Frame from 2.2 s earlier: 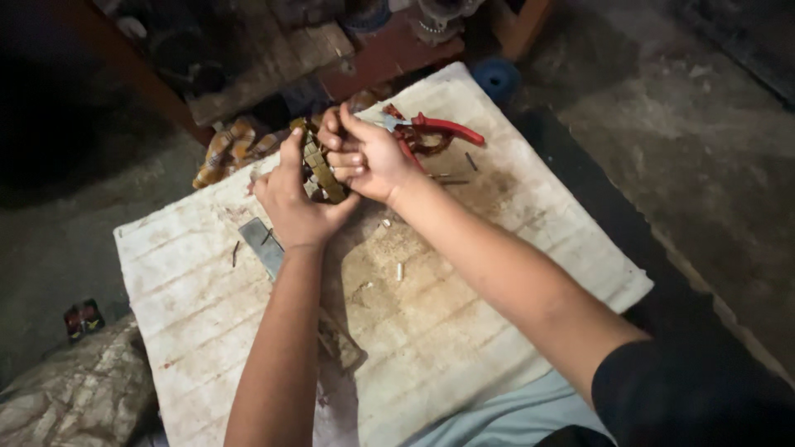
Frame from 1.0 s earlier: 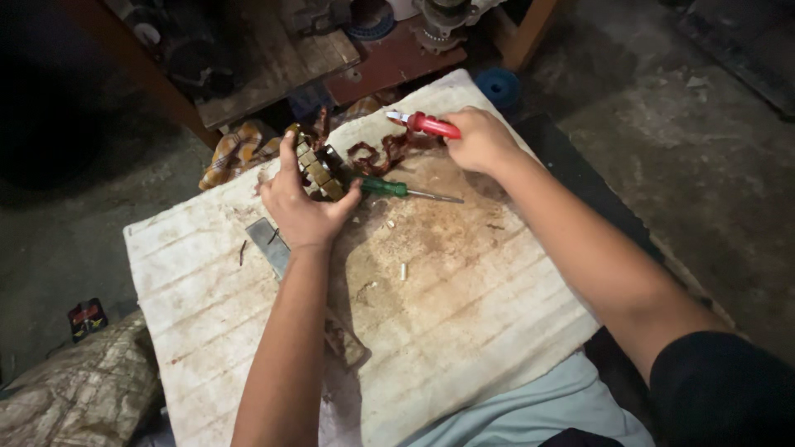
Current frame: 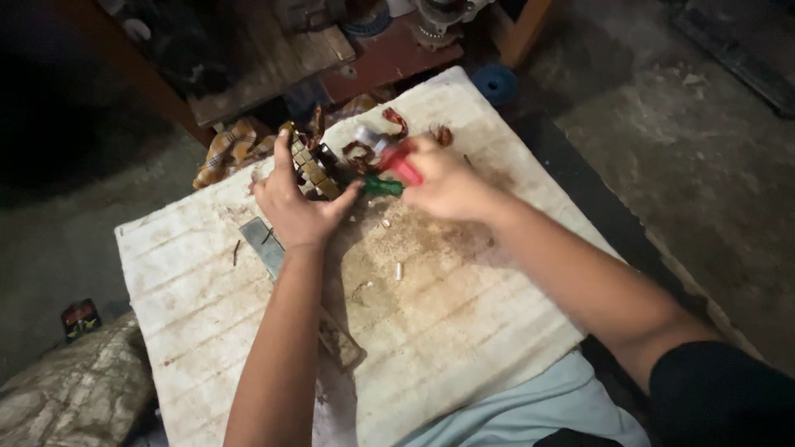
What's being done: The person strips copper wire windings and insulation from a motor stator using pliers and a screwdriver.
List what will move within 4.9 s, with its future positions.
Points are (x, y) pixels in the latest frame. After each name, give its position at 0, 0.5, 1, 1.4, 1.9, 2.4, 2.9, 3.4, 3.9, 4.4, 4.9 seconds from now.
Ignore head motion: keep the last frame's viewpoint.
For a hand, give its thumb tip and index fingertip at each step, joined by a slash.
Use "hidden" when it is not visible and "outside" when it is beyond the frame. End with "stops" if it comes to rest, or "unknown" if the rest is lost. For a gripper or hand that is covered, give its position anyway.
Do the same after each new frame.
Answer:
motor stator with copper windings: (313, 164) (317, 166) (313, 163) (317, 163) (309, 159) (306, 161) (308, 162) (313, 163) (338, 183) (331, 181) (327, 186)
red-handled cutting pliers: (393, 156) (346, 168) (354, 160) (366, 169) (371, 188) (388, 155) (389, 197) (386, 191) (392, 189) (384, 188) (411, 186)
left hand: (360, 187)/(282, 132) (368, 192)/(288, 133) (371, 199)/(279, 130) (371, 208)/(287, 136) (322, 175)/(278, 130) (330, 173)/(275, 131) (338, 180)/(271, 134) (329, 190)/(301, 126) (352, 226)/(343, 185) (333, 184)/(307, 175) (329, 182)/(299, 166)
right hand: (410, 199)/(399, 163) (359, 205)/(366, 189) (372, 196)/(362, 183) (394, 182)/(375, 180) (397, 179)/(377, 177) (417, 154)/(389, 133) (409, 228)/(386, 227) (402, 237)/(386, 222) (414, 228)/(382, 208) (412, 225)/(372, 205) (457, 201)/(419, 208)

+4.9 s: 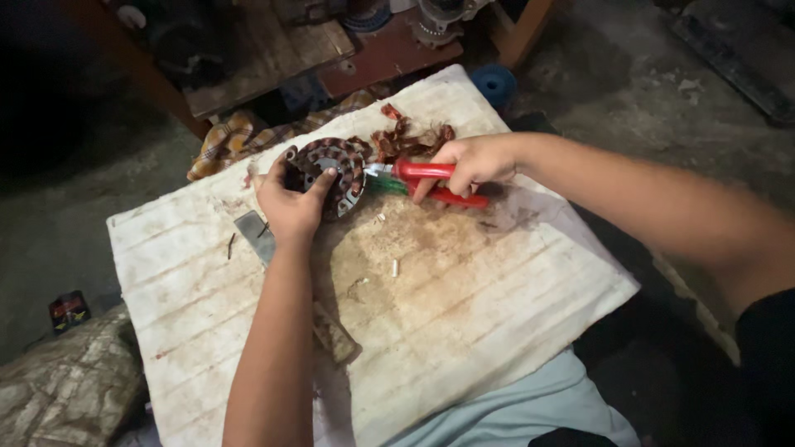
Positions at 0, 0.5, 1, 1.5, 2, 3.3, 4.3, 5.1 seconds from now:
motor stator with copper windings: (329, 175) (334, 174) (333, 176) (332, 177) (331, 177) (326, 180) (313, 175) (315, 176)
red-handled cutting pliers: (416, 178) (402, 180) (409, 184) (412, 189) (409, 183) (405, 191) (395, 171) (391, 171)
left hand: (332, 171)/(301, 154) (335, 172)/(295, 153) (340, 174)/(296, 154) (338, 171)/(297, 152) (339, 175)/(294, 153) (332, 176)/(291, 156) (316, 168)/(274, 155) (318, 167)/(279, 155)
right hand: (461, 194)/(422, 200) (447, 194)/(412, 203) (442, 198)/(418, 206) (445, 201)/(422, 213) (437, 191)/(423, 207) (422, 225)/(422, 199) (432, 185)/(416, 192) (398, 197)/(421, 184)

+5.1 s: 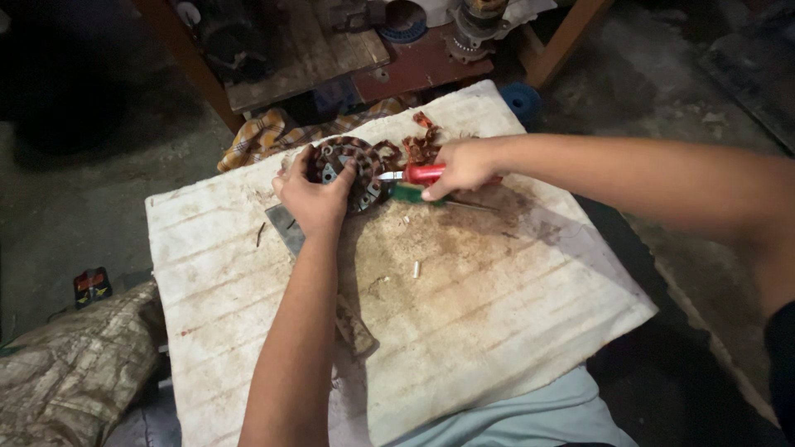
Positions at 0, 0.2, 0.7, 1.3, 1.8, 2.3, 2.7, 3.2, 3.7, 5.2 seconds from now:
right hand: (425, 201)/(448, 191) (431, 213)/(453, 203) (428, 217)/(442, 200) (430, 215)/(437, 205) (431, 217)/(440, 201) (431, 218)/(437, 200) (430, 218)/(448, 199) (437, 220)/(450, 202) (434, 222)/(447, 200) (424, 213)/(443, 209)

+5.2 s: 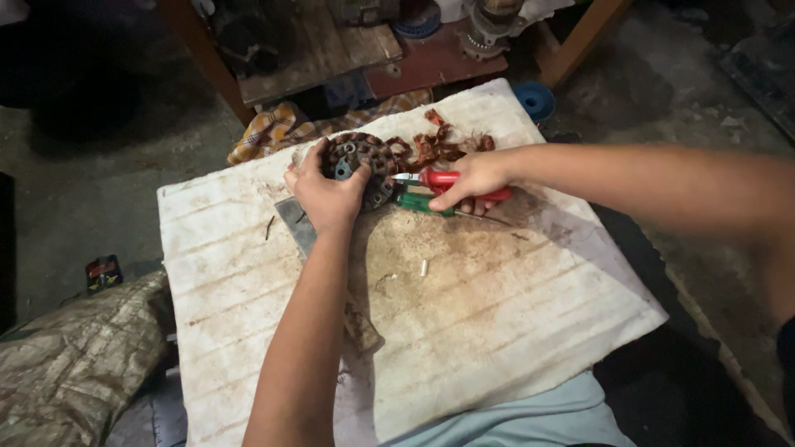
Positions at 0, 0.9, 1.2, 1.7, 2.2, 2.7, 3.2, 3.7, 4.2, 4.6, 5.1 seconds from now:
right hand: (433, 209)/(452, 206) (442, 221)/(460, 193) (440, 209)/(452, 197) (450, 207)/(456, 202) (436, 212)/(460, 201) (441, 220)/(470, 201) (444, 212)/(461, 196) (450, 197)/(469, 196) (445, 196)/(469, 198) (436, 195)/(462, 199) (435, 212)/(445, 171)

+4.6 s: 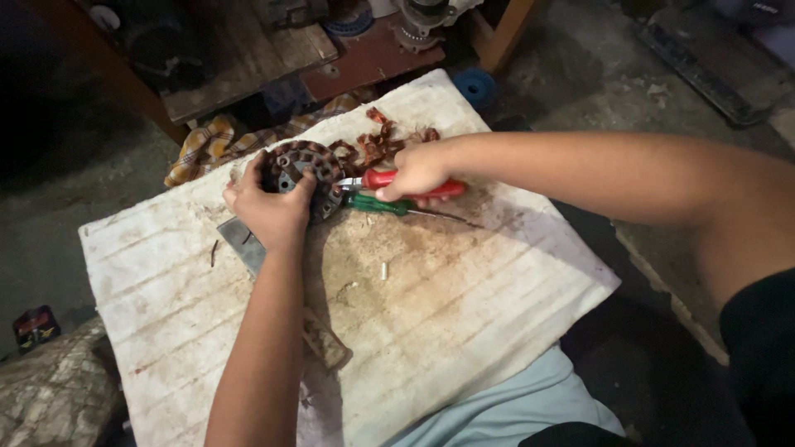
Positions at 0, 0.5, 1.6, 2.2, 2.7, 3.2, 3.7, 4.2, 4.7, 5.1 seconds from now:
right hand: (383, 196)/(411, 197) (385, 213)/(391, 171) (416, 202)/(401, 180) (421, 199)/(399, 207) (381, 207)/(419, 198) (388, 216)/(407, 191) (393, 221)/(426, 199) (418, 190)/(410, 173) (411, 192)/(416, 195) (407, 185)/(405, 182)

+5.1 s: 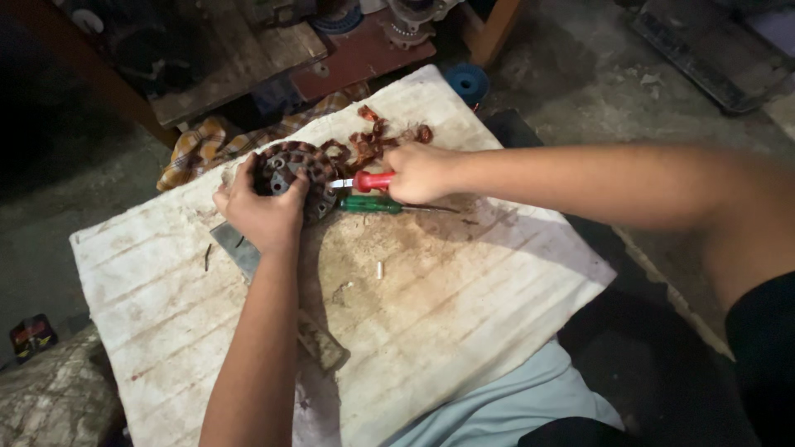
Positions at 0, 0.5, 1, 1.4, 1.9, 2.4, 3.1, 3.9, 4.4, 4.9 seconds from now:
red-handled cutting pliers: (369, 181) (373, 184) (375, 187) (369, 183) (367, 183) (372, 186) (374, 182) (364, 183) (362, 175) (422, 148)
green-handled screwdriver: (395, 205) (395, 205) (395, 205) (395, 205) (395, 205) (395, 205) (395, 205) (389, 228) (389, 239) (389, 239)
right hand: (400, 184)/(398, 181) (376, 219)/(410, 188) (402, 199)/(387, 170) (424, 198)/(402, 201) (405, 189)/(400, 183) (376, 225)/(403, 196) (410, 189)/(400, 196) (380, 213)/(394, 201) (388, 189)/(375, 156) (333, 190)/(320, 186)

